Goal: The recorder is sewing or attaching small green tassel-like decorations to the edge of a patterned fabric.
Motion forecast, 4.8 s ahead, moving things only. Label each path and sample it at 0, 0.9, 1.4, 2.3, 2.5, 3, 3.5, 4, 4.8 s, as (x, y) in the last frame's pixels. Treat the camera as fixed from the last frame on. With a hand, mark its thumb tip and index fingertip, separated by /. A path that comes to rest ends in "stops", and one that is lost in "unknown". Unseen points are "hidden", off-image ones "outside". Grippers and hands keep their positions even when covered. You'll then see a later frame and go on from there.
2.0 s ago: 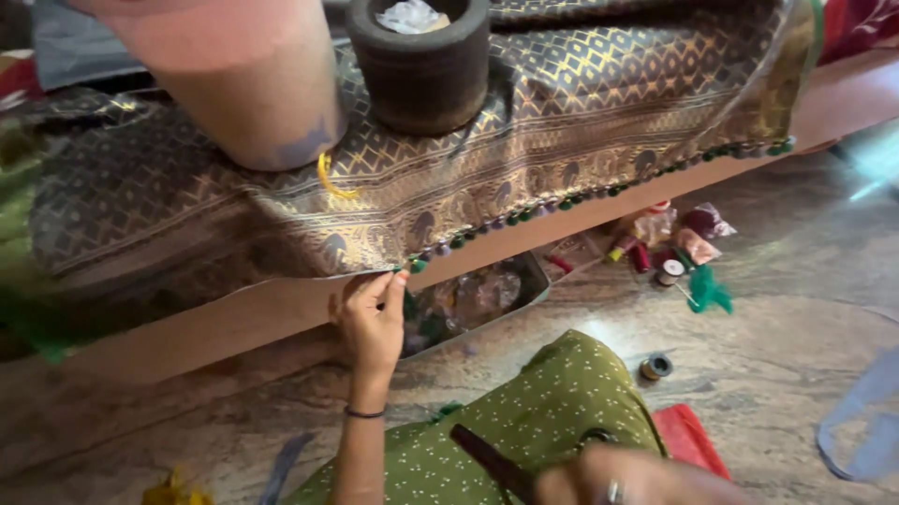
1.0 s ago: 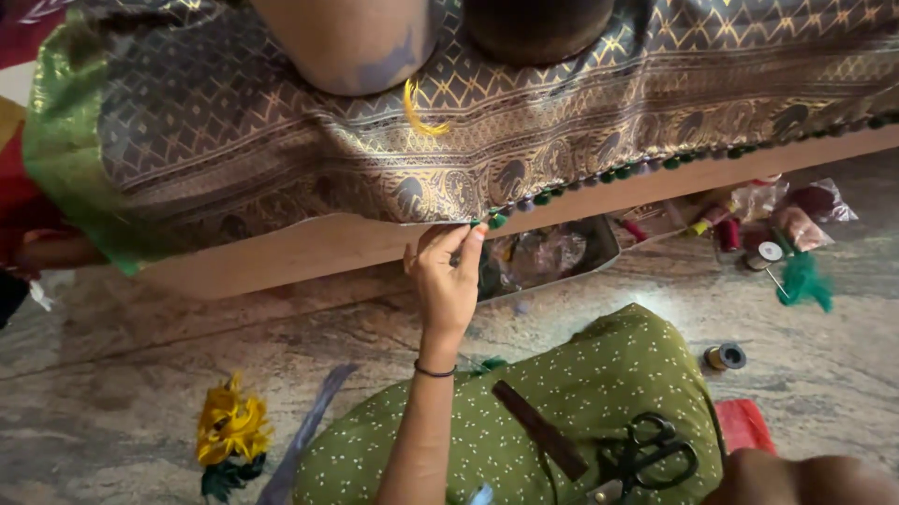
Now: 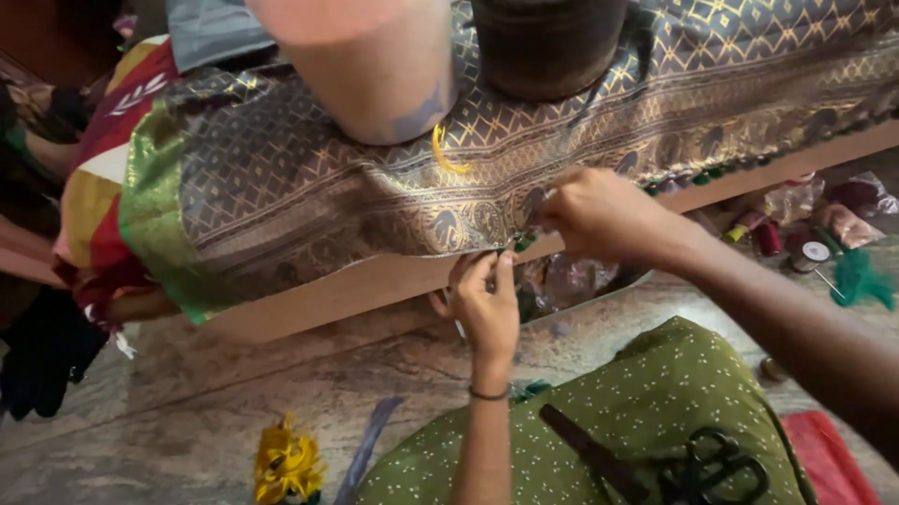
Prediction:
green thread bundle with needle: (524, 295) (521, 293) (494, 285) (488, 284) (497, 288) (519, 298) (531, 290) (517, 298) (511, 297)
left hand: (512, 258)/(514, 256) (510, 255)/(514, 256) (502, 258)/(497, 253) (499, 262)/(497, 256) (497, 264)/(492, 256) (500, 267)/(504, 265) (518, 256)/(513, 263) (510, 257)/(504, 264) (497, 254)/(495, 254)
right hand: (545, 223)/(539, 226) (519, 261)/(513, 252) (483, 247)/(485, 238) (501, 254)/(481, 244) (485, 255)/(481, 250) (523, 270)/(517, 261) (547, 255)/(538, 242) (521, 252)/(516, 256) (534, 261)/(532, 262)

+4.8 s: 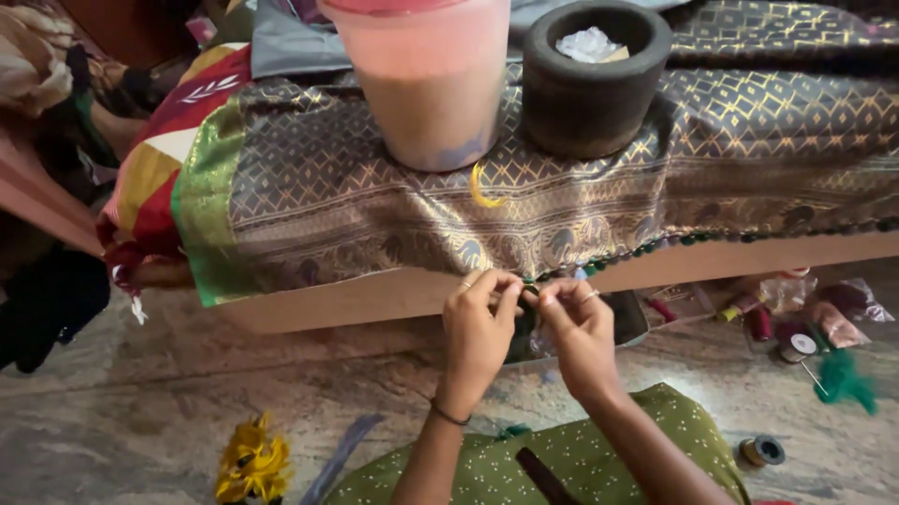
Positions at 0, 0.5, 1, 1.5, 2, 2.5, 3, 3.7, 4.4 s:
grey and gold patterned sari: (523, 189) (520, 187) (516, 188) (512, 187) (520, 186) (515, 190) (520, 190) (529, 192) (545, 179)
green thread bundle with needle: (524, 323) (512, 308) (523, 311) (521, 306) (529, 306) (533, 302) (537, 299) (540, 327) (538, 273)
thin gold thread strand: (530, 288) (533, 283) (530, 288) (523, 288) (526, 273) (533, 278) (540, 282) (554, 272) hidden
left hand: (517, 282)/(515, 281) (529, 289)/(523, 285) (518, 284)/(519, 288) (507, 276)/(510, 285) (521, 280)/(519, 276) (523, 278)/(516, 273) (525, 281)/(523, 281) (548, 275)/(550, 291) (547, 279)/(526, 263)
right hand: (547, 294)/(545, 295) (545, 293)/(545, 280) (536, 294)/(535, 285) (539, 295)/(538, 294) (536, 281)/(534, 264) (540, 274)/(535, 269) (552, 285)/(552, 285) (563, 256)/(559, 259) (646, 487)/(642, 480)

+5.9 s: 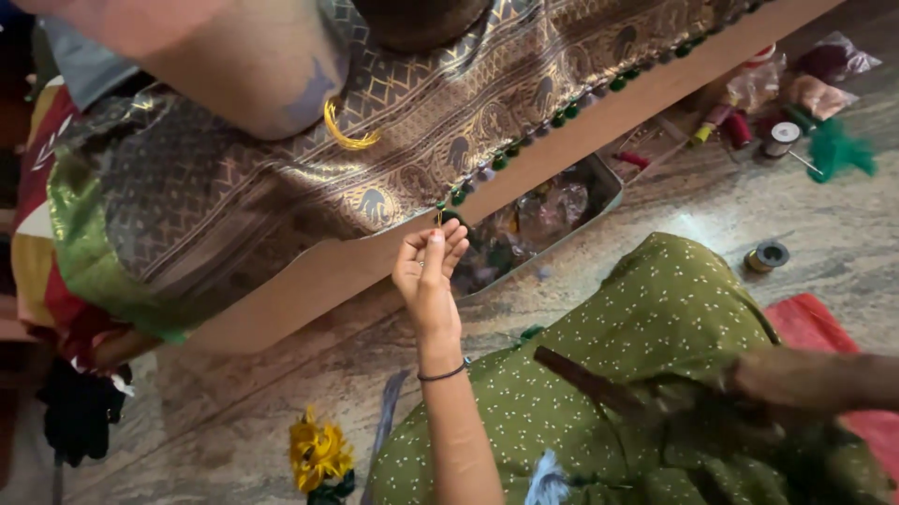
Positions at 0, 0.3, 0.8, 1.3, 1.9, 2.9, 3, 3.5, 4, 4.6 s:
grey and gold patterned sari: (414, 119) (414, 119) (414, 119) (414, 119) (385, 111) (377, 132) (376, 135) (356, 104) (347, 106) (342, 112)
black-handled scissors: (695, 403) (631, 317) (564, 290) (572, 296) (537, 277) (547, 287) (560, 282) (564, 177) (532, 178) (529, 189)
green thread bundle with needle: (455, 224) (439, 224) (431, 239) (418, 205) (430, 245) (430, 249) (423, 247) (436, 251) (442, 256) (450, 259)
left hand: (432, 235)/(436, 235) (427, 233)/(431, 232) (426, 235)/(429, 237) (423, 226)/(421, 227) (432, 222)/(431, 214) (429, 227)/(425, 220) (429, 227)/(432, 220) (435, 221)/(452, 218) (436, 230)/(455, 225) (443, 226)/(456, 238)
right hand: (759, 413)/(755, 403) (645, 336)/(657, 329) (605, 309)/(621, 312) (613, 297)/(627, 305) (601, 285)/(621, 292) (617, 289)/(628, 291) (623, 283)/(637, 284) (630, 225)/(623, 185) (595, 229)/(588, 177) (593, 237)/(592, 198)

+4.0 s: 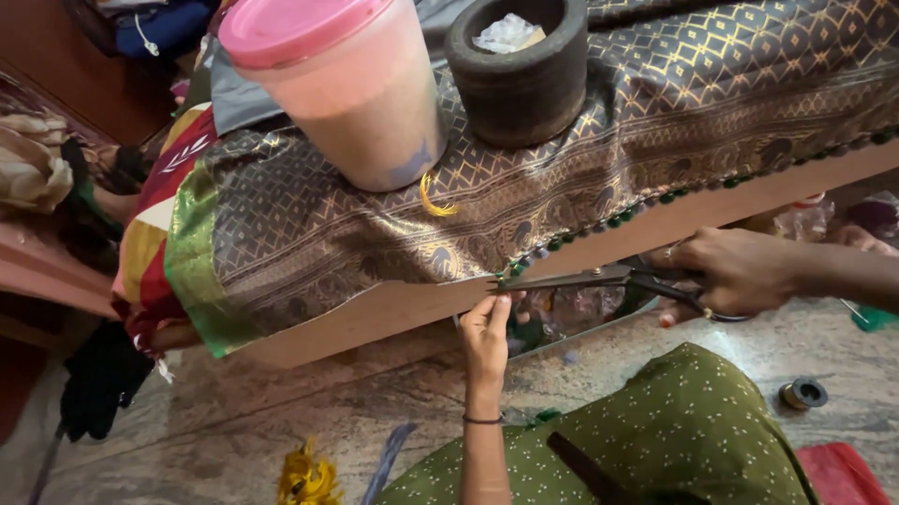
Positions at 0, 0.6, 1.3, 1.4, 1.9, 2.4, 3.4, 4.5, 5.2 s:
grey and gold patterned sari: (485, 189) (494, 199) (473, 220) (473, 220) (473, 220) (503, 210) (483, 201) (510, 185) (646, 167)
black-handled scissors: (629, 275) (634, 284) (740, 481) outside hidden hidden hidden hidden hidden
green thread bundle with needle: (517, 323) (522, 325) (508, 330) (505, 332) (515, 353) (679, 427) stops
left hand: (503, 296)/(521, 295) (510, 293)/(519, 306) (493, 308)/(507, 301) (492, 311)/(505, 304) (495, 332)/(510, 324) (490, 291)/(490, 294) (514, 277)/(518, 269) (537, 270)/(537, 268) (529, 265)/(540, 262)
right hand: (662, 326)/(657, 276) (660, 334)/(661, 297) (792, 491)/(775, 478) outside (549, 389)/(553, 383) (738, 352)/(742, 330) (781, 168)/(769, 164) (789, 159)/(771, 149) (723, 258)/(718, 256)

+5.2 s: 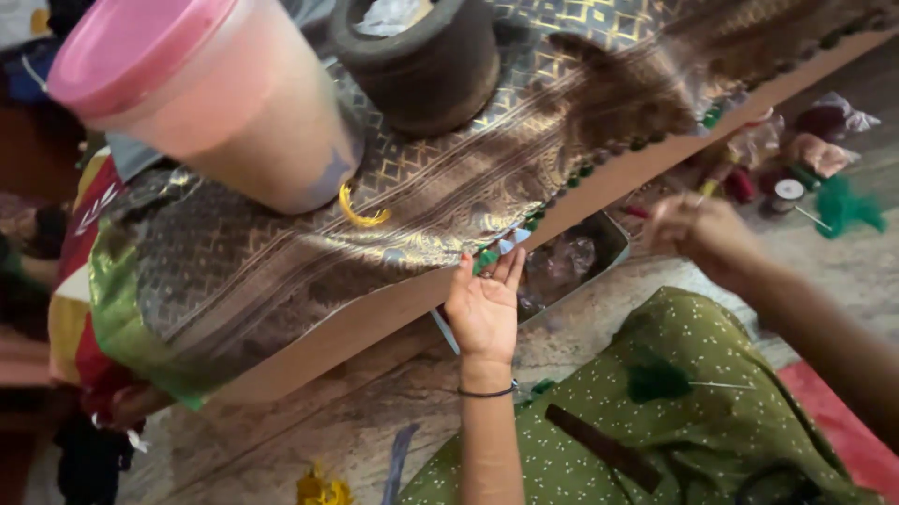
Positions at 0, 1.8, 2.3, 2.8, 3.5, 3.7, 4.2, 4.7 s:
grey and gold patterned sari: (428, 189) (460, 230) hidden hidden (188, 337) (170, 323) (144, 338) (110, 349)
green thread bundle with needle: (656, 380) (642, 364) outside stops
light blue thread bundle with needle: hidden outside outside outside (492, 335) (472, 329) (467, 327) (465, 331)
left hand: (465, 261)/(476, 255) (400, 264)/(443, 235) unknown
right hand: (661, 217)/(657, 216) (673, 397)/(664, 386) outside outside (471, 314)/(467, 309) (454, 295)/(451, 290) (443, 296)/(441, 293) (446, 297)/(445, 299)

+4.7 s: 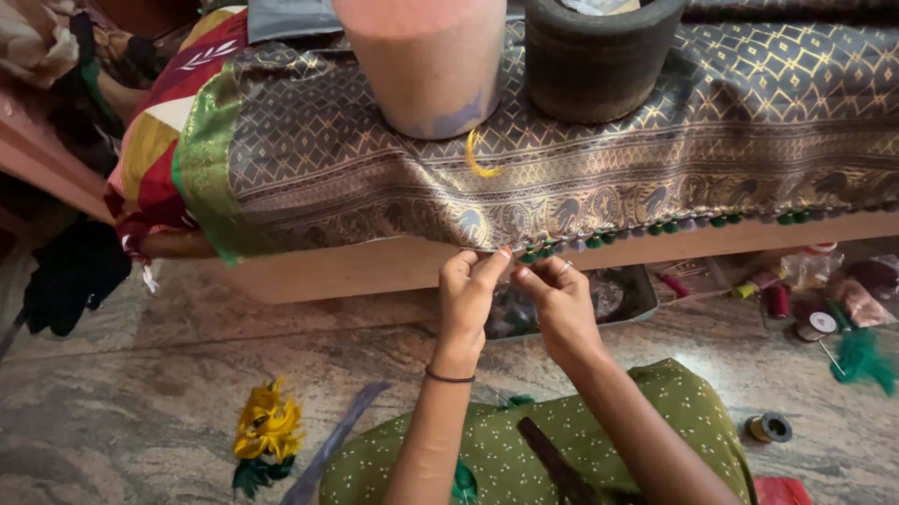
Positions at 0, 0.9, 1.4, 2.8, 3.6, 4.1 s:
grey and gold patterned sari: (517, 161) (538, 151) stops
light blue thread bundle with needle: (517, 309) (524, 275) (546, 280) (528, 261) (533, 273) (539, 282)
left hand: (504, 251)/(507, 256) (523, 253)/(506, 235) (542, 247)/(551, 241) (526, 250)/(510, 262) (532, 246)/(538, 254) (534, 243)/(533, 259)
right hand: (521, 271)/(518, 273) (546, 256)/(549, 242) (556, 215)/(555, 219) (555, 334)/(534, 328) (537, 267)/(536, 261) (558, 442)/(564, 443)

